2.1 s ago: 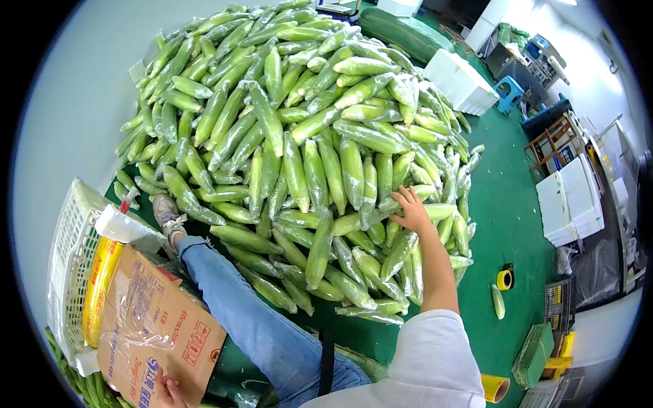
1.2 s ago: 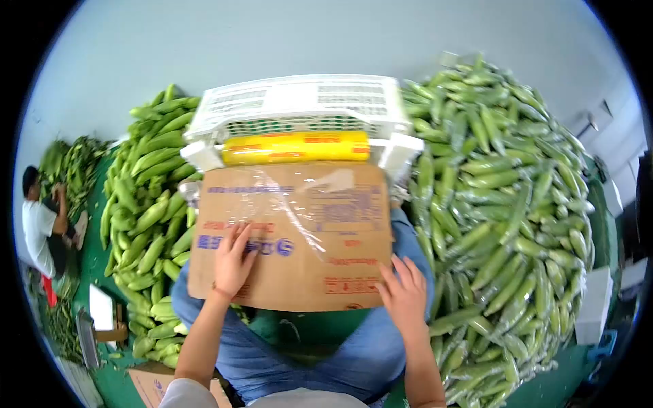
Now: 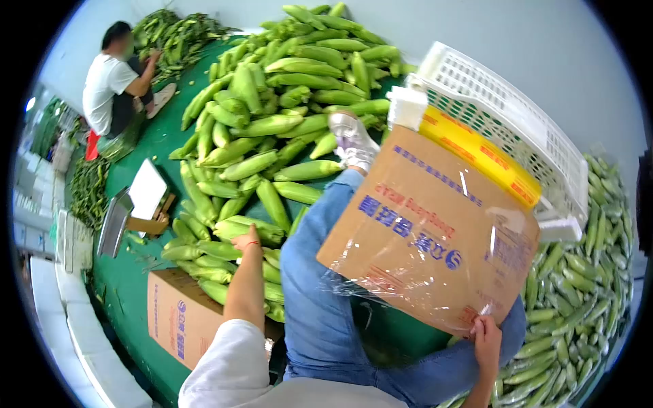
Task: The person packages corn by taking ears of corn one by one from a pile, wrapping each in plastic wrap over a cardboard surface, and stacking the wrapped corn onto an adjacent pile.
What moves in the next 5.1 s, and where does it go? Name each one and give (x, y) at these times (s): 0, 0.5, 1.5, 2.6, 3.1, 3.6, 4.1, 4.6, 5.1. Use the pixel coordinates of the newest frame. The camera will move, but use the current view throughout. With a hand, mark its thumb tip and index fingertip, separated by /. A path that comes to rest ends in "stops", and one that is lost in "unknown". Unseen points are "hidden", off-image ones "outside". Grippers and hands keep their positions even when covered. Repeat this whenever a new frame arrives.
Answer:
ear of green corn: (251, 231) (390, 218) (455, 267) (462, 262) (384, 360) (437, 359) (443, 374) (513, 393) hidden
clear plastic film: (428, 245) (437, 252) (464, 224) (464, 220) (467, 215) (462, 207) stops
left hand: (251, 222)/(233, 240) (344, 244)/(358, 218) (451, 241)/(446, 236) (457, 237)/(468, 209) (468, 232)/(474, 209) (443, 281)/(448, 274) (392, 333)/(390, 353) (471, 396)/(503, 386) (420, 221)/(429, 200)
right hand: (479, 322)/(477, 322) (473, 330)/(474, 327) (467, 273)/(481, 269) (450, 277)/(468, 246) (408, 373)/(410, 342) (451, 338)/(416, 357) (507, 381)/(518, 368) (523, 396)/(519, 382) (517, 295)/(524, 282)

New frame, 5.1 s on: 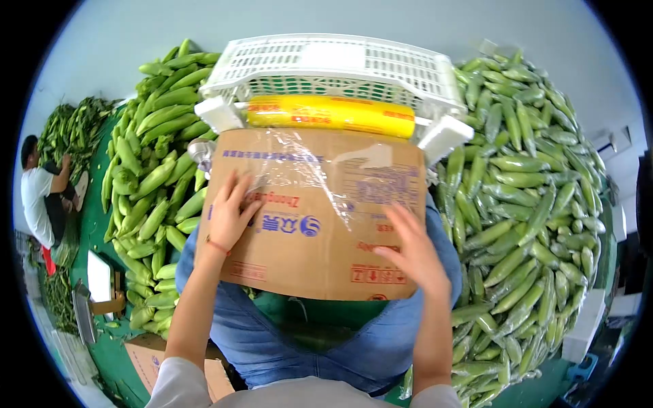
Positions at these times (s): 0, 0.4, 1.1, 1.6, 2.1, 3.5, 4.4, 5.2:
ear of green corn: hidden (147, 266) (174, 269) (196, 238) (275, 249) (292, 304) (406, 334) hidden
clear plastic film: (311, 171) (303, 212) (319, 214) (316, 215) (302, 196) (316, 172) (316, 172) (301, 165)
left hand: (255, 205)/(251, 183) (219, 258)/(215, 255) (177, 259)/(172, 272) (193, 273)/(182, 249) (276, 290)/(268, 250) (285, 232)/(290, 204) (318, 345)/(319, 311) (247, 188)/(245, 174)
right hand: (401, 231)/(403, 213) (396, 260)/(398, 257) (363, 298)/(366, 298) (358, 300)/(364, 300) (309, 258)/(325, 233) (310, 319)/(309, 303) (445, 303)/(452, 274) (356, 226)/(358, 206)

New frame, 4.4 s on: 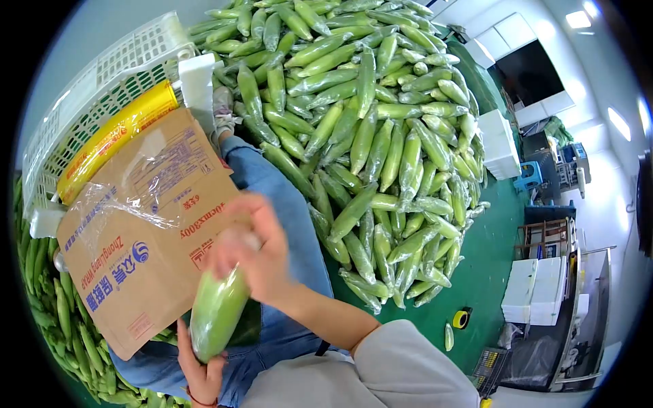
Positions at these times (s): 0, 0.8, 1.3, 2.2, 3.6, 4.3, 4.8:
ear of green corn: hidden hidden hidden hidden (125, 278) (121, 247) (201, 320)
yellow roll of plastic wrap: (114, 137) (114, 137) (104, 149) (114, 139) stops
clear plastic film: (122, 204) (108, 207) (134, 268) (141, 233) (114, 225) (121, 197) (128, 194)
left hand: (216, 348)/(194, 318) (90, 262)/(81, 252) (141, 374)/(137, 374) (156, 348)/(156, 349) (99, 283)/(95, 278) (117, 221)/(104, 190) (148, 309)/(130, 280)
right hand: (233, 243)/(228, 206) (161, 223)/(150, 205) (218, 263)/(220, 261) (215, 261)/(219, 261) (139, 263)/(142, 241) (137, 250)/(116, 227) (187, 310)/(191, 324)

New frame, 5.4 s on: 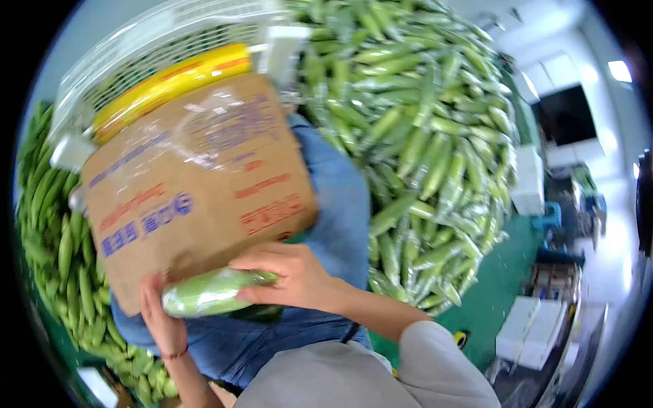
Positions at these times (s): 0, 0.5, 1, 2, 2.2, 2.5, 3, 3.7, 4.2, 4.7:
ear of green corn: (217, 291) (381, 211) hidden hidden hidden hidden hidden hidden hidden hidden
ear of green corn: hidden hidden hidden hidden hidden hidden (134, 274) (167, 229) (184, 235) (202, 303)
clear plastic film: (189, 143) (189, 143) (164, 154) (191, 185) (187, 191) (184, 192) (182, 184) (164, 173) (166, 178) (176, 170)
left hand: (147, 285)/(166, 278) (344, 286)/(354, 243) (140, 220)/(128, 198) (169, 314)/(166, 311) (182, 311)/(181, 308) (184, 316)/(186, 312) (140, 307)/(110, 287) (128, 254)/(128, 247) (182, 234)/(149, 203) (169, 179)/(156, 144)
right hand: (244, 294)/(230, 257) (362, 235)/(344, 221) (325, 155)/(321, 138) (265, 226)/(267, 229) (265, 226)/(266, 227) (262, 229)/(263, 229) (258, 236)/(257, 231) (185, 211)/(193, 191) (183, 236)/(191, 213) (228, 302)/(214, 273)

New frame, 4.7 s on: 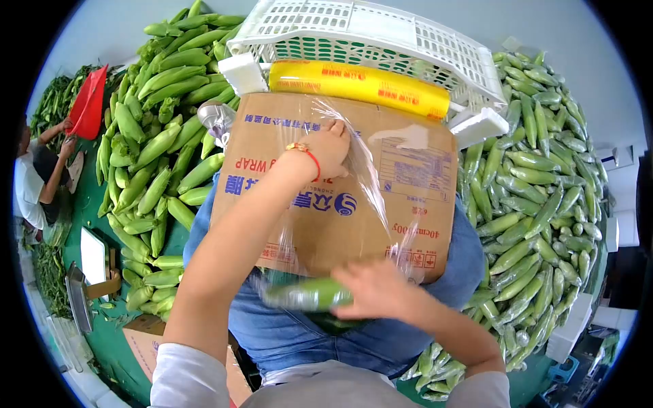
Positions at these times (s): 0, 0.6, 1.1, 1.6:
ear of green corn: (314, 295) (336, 305) (407, 327) (538, 309)
clear plastic film: (352, 168) (363, 152) stops
left hand: (345, 173)/(346, 133) (289, 233)/(298, 232) (365, 324)/(364, 304) (395, 290)/(418, 261)
right hand: (341, 308)/(345, 278) (352, 319)/(323, 306) (473, 308)/(471, 278) (541, 309)/(538, 296)

